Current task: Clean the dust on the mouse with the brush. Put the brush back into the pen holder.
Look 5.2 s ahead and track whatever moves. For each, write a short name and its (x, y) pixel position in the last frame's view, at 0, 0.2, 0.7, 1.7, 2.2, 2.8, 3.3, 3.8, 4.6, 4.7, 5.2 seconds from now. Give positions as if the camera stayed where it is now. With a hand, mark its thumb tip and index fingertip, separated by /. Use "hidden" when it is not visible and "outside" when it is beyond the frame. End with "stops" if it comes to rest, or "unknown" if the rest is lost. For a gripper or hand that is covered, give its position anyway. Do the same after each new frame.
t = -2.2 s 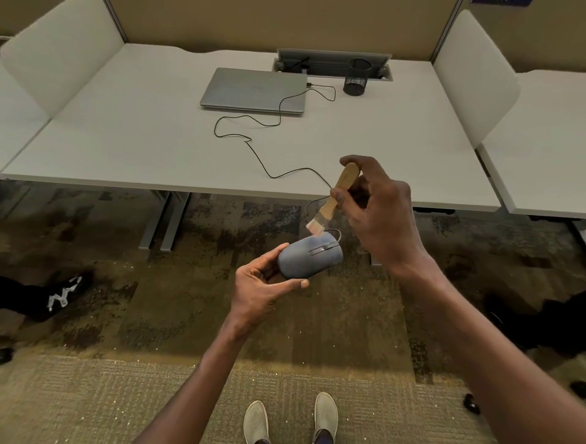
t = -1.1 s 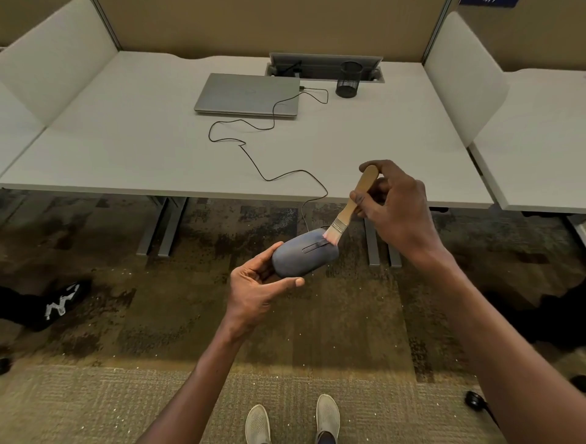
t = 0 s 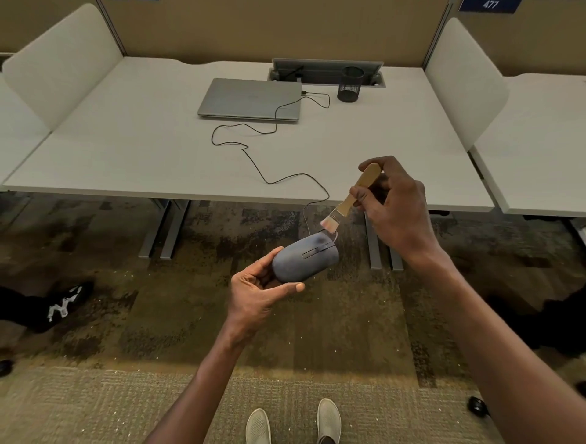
blue-gray wired mouse: (305, 257) (305, 258) (302, 260) (294, 257) (290, 248) (292, 251) (285, 252) (266, 253) (252, 225) (259, 215) (311, 143)
small wooden-handled brush: (351, 199) (338, 202) (299, 215) (292, 231) (349, 228) (352, 218) (351, 214) (340, 217) (339, 204) (344, 195) (378, 131)
left hand: (300, 291)/(282, 250) (301, 292)/(283, 251) (299, 290)/(281, 250) (295, 277)/(273, 246) (290, 277)/(269, 242) (291, 281)/(270, 244) (283, 284)/(263, 246) (265, 284)/(245, 248) (258, 253)/(231, 226) (266, 241)/(237, 217) (327, 159)/(292, 150)
right hand: (354, 188)/(363, 168) (342, 191)/(344, 169) (296, 207)/(287, 180) (294, 224)/(302, 211) (354, 221)/(366, 211) (362, 205)/(373, 191) (360, 202)/(372, 181) (348, 206)/(364, 183) (347, 192)/(363, 170) (353, 183)/(367, 162) (385, 121)/(392, 104)

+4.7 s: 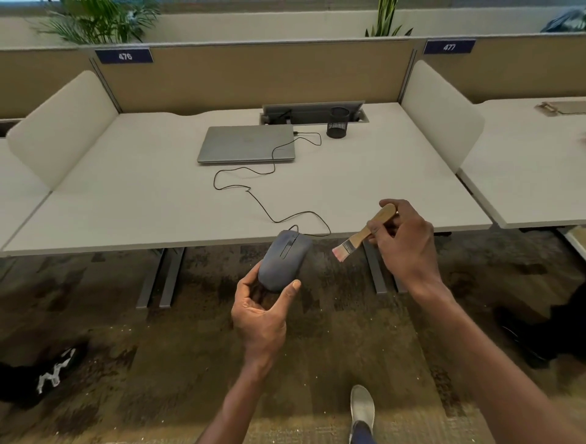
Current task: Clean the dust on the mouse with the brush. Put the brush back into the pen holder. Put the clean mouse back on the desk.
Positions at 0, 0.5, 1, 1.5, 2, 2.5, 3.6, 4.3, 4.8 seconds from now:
blue-gray wired mouse: (284, 261) (322, 185) (315, 144) (309, 134) (325, 130) (327, 132) (333, 133) (346, 147) (345, 157)
small wooden-handled brush: (363, 233) (380, 169) (370, 130) (358, 95) (348, 91) (339, 116) stops
left hand: (295, 287)/(261, 264) (340, 199)/(305, 193) (329, 154)/(301, 151) (318, 146)/(298, 137) (336, 141)/(317, 133) (340, 141)/(320, 136) (344, 143)/(325, 136) (352, 150)/(341, 146) (334, 154)/(342, 157)
right hand: (371, 221)/(381, 200) (386, 159)/(390, 143) (380, 121)/(378, 107) (366, 86)/(366, 77) (355, 79)/(354, 80) (345, 102)/(342, 104) (351, 125)/(347, 129) (357, 148)/(351, 145) (354, 158)/(348, 155)

